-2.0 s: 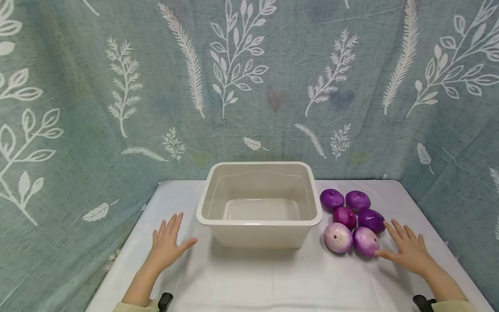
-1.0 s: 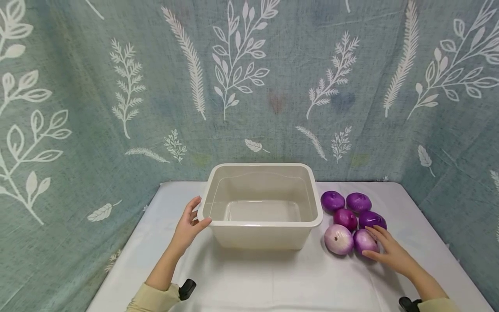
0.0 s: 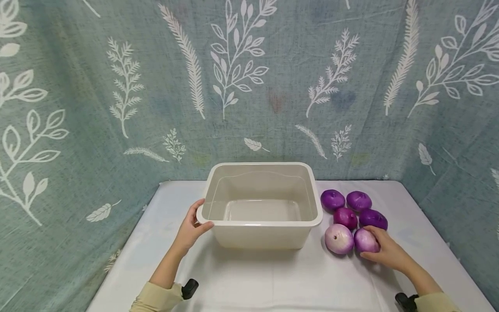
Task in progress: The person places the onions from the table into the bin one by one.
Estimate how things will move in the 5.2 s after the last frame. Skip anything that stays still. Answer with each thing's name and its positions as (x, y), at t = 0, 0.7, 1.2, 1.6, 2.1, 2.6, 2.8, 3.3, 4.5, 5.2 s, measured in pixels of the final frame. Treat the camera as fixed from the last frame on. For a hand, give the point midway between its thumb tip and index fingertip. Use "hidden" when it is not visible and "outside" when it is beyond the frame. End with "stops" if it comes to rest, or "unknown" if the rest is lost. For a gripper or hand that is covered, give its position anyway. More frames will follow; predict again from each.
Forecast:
light purple onion: (366, 243) (371, 224) (369, 207) (359, 189) (345, 173) (331, 165) (323, 164) (303, 163) (285, 213) (285, 213)
left hand: (200, 211) (199, 210) (199, 211) (198, 210) (198, 208) (198, 208) (198, 208) (198, 208) (197, 200) (201, 191)
right hand: (351, 240) (356, 223) (355, 204) (346, 187) (332, 172) (316, 163) (308, 161) (289, 162) (289, 166) (322, 193)

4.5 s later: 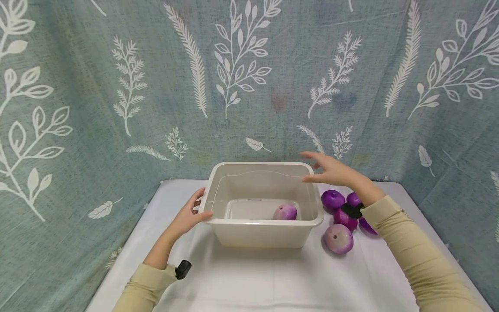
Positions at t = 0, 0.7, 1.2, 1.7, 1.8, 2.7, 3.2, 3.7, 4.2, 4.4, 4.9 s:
large pale pink onion: (338, 239) (338, 239) (338, 239) (338, 239) (338, 240) (338, 242) (342, 233) (346, 223) (345, 207) (344, 200) (341, 176)
left hand: (200, 199) (203, 190) stops
right hand: (291, 166) (324, 192) (327, 217) (325, 232) (324, 235) (326, 240) (330, 230) (334, 220) (333, 205) (333, 197) (328, 174)

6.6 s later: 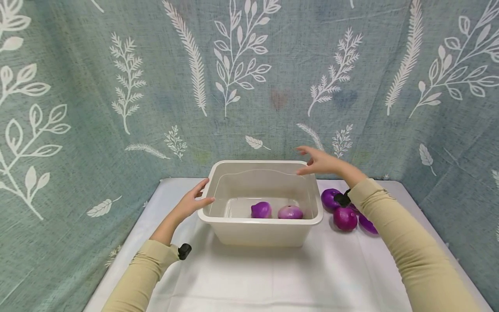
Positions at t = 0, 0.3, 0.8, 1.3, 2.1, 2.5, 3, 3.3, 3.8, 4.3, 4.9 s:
magenta onion: (345, 218) (345, 218) (345, 218) (345, 218) (345, 218) (346, 218) (345, 217) (345, 217) (345, 217) (347, 210) (351, 199)
right hand: (287, 159) (297, 159) (318, 168) (328, 183) (332, 205) (331, 213) (330, 214) (330, 214) (330, 213) (332, 206) (336, 195)

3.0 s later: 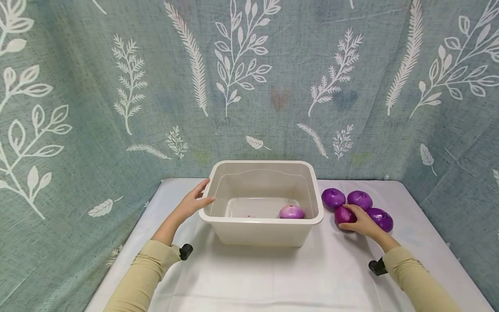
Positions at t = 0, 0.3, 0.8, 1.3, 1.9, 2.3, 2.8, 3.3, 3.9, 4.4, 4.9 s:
magenta onion: (345, 217) (345, 217) (345, 216) (348, 210) (352, 198) (350, 190) (348, 181) (341, 173) (319, 165) (297, 165) (280, 169)
right hand: (331, 214) (331, 214) (331, 213) (333, 206) (337, 195) (336, 187) (334, 178) (327, 170) (305, 163) (284, 165) (269, 167)

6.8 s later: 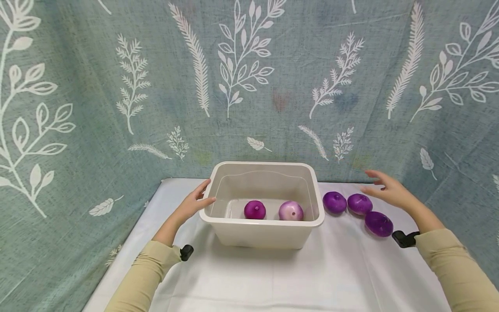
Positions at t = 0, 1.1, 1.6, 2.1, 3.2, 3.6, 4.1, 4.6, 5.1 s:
dark purple onion: (379, 224) (379, 224) (377, 223) (377, 223) (381, 207) (379, 194) (369, 178) (351, 164) (326, 155)
right hand: (353, 179) (363, 209) (363, 219) (363, 221) (366, 204) (364, 192) (354, 177) (338, 164) (312, 155)

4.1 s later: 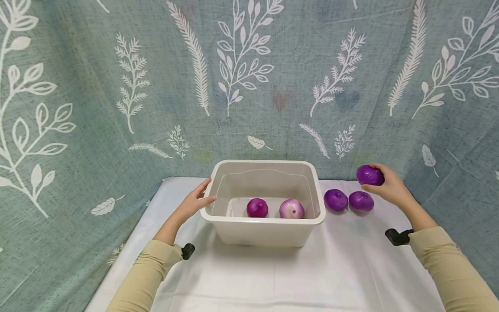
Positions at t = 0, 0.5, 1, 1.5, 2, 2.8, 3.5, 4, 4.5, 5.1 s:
dark purple onion: (370, 176) (352, 162) (327, 153) (304, 153) (288, 159) (289, 217) stops
right hand: (355, 175) (339, 162) (313, 153) (290, 154) (275, 160) (296, 159) (329, 167) (342, 178) (344, 187) (346, 197)

